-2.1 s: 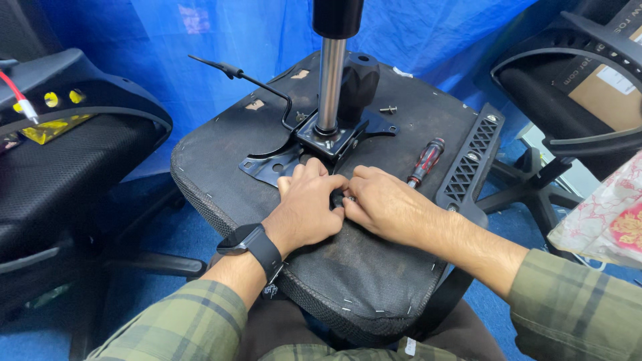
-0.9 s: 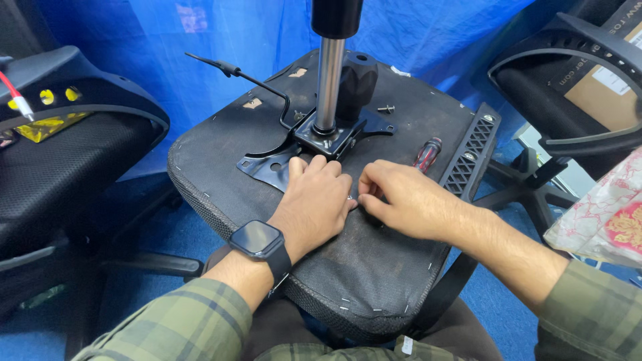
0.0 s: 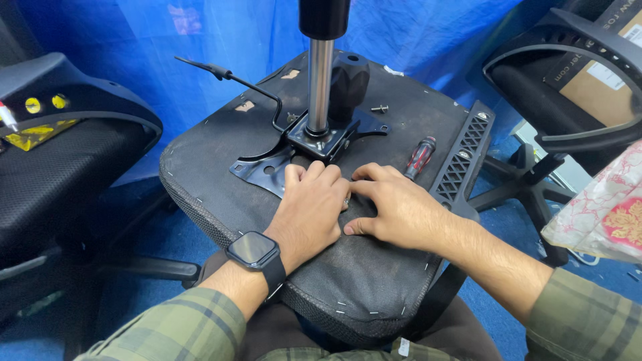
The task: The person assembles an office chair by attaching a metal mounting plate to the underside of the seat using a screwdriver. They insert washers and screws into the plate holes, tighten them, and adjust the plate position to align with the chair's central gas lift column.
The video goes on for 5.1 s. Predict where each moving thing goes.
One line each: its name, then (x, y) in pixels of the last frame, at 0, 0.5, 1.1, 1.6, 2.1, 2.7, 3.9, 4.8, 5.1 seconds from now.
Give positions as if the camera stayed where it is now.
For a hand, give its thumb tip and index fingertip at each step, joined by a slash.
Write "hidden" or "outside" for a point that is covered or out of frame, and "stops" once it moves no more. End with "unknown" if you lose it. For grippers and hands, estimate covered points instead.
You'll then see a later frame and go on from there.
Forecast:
right hand: (349, 234)/(349, 189) (348, 203)/(353, 191) (348, 207)/(339, 196) (344, 206)/(346, 193) (336, 200)/(344, 196) (342, 203)/(343, 193) (344, 206)/(344, 200) (347, 208)/(348, 196) (356, 204)/(352, 194)

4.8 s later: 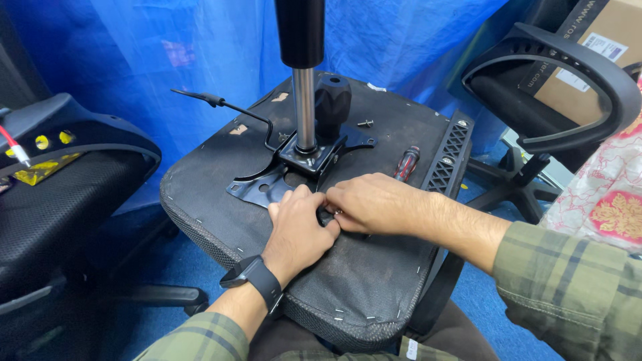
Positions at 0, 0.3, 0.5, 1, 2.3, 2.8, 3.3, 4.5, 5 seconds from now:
left hand: (336, 222)/(329, 210) (339, 221)/(330, 212) (338, 219)/(330, 211) (336, 216)/(336, 213) (338, 205)/(332, 209) (333, 226)/(326, 203) (337, 215)/(330, 207) (338, 228)/(330, 216) (339, 224)/(331, 214)
right hand: (339, 220)/(339, 208) (347, 215)/(342, 206) (353, 203)/(351, 195) (353, 224)/(347, 196) (334, 222)/(338, 201) (339, 213)/(324, 190) (343, 201)/(324, 181) (336, 216)/(345, 212) (338, 223)/(336, 213)

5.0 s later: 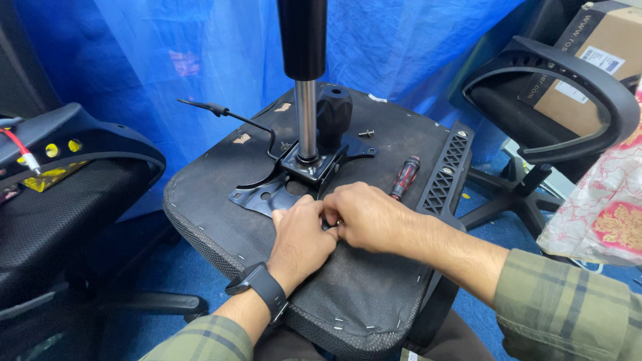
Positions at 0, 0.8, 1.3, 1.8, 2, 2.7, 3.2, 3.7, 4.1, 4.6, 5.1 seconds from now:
small silver screw: (332, 227) hidden hidden hidden hidden hidden (335, 200) (327, 196) (345, 200) hidden hidden
left hand: (340, 232)/(332, 222) (334, 226)/(327, 223) (336, 228)/(331, 223) (337, 230)/(330, 221) (340, 228)/(331, 222) (339, 223)/(330, 223) (328, 222)/(324, 206) (325, 183)/(329, 192) (288, 195)/(275, 190) (318, 213)/(260, 175) (317, 202)/(269, 174)
right hand: (339, 230)/(337, 221) (328, 218)/(349, 217) (332, 217)/(348, 218) (336, 230)/(339, 218) (344, 227)/(337, 222) (333, 216)/(351, 219) (344, 200)/(340, 197) (330, 203)/(331, 195) (352, 196)/(348, 193) (359, 190)/(366, 188) (361, 197)/(362, 189)

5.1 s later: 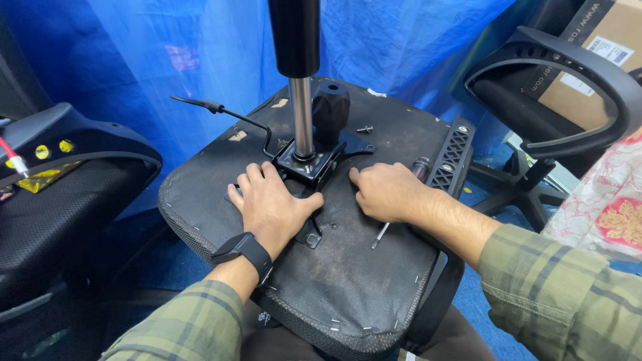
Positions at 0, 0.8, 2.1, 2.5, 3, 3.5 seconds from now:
black metal mounting plate with gas lift column: (303, 163) (317, 161) stops
small silver screw: hidden hidden (333, 208) (328, 224) (328, 231) hidden
left hand: (317, 199)/(268, 171) (333, 186)/(285, 161) (267, 186)/(256, 176) (294, 206)/(261, 173) (295, 206)/(262, 176) (299, 213)/(263, 174)
right hand: (362, 193)/(363, 185) (360, 196)/(354, 184) (335, 201)/(337, 193) (328, 225)/(330, 216) (331, 229)/(328, 222) (322, 236)/(333, 225)

